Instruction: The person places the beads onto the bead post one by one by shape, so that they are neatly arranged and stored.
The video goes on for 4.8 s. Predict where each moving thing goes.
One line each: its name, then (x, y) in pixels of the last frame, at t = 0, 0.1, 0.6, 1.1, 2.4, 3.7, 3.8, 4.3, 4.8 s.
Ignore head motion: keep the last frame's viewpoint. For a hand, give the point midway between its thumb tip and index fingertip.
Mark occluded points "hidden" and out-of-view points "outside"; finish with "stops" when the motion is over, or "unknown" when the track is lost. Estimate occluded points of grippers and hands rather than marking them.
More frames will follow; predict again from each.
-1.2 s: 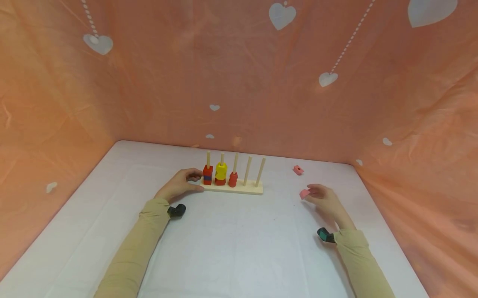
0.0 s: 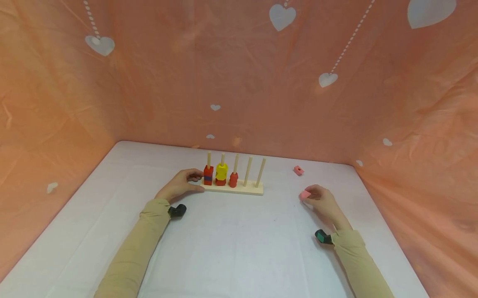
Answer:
pink wooden bead: (305, 195) (305, 195) (300, 185) (285, 153) (250, 163) (245, 184) stops
right hand: (302, 195) (301, 195) (295, 183) (279, 153) (246, 165) (258, 178) (266, 174) (293, 166) (294, 166)

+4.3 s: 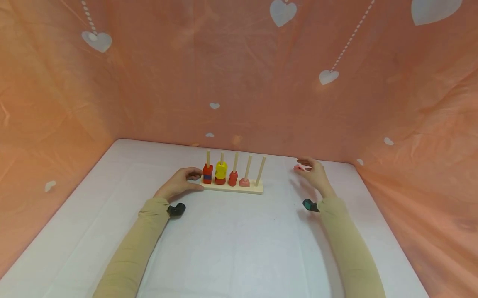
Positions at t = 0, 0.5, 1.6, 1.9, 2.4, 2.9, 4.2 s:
pink wooden bead: (298, 168) (298, 169) (299, 172) (298, 173) (291, 153) (277, 146) (247, 170)
right hand: (294, 165) (294, 165) (294, 173) (295, 170) (286, 154) (272, 146) (244, 170)

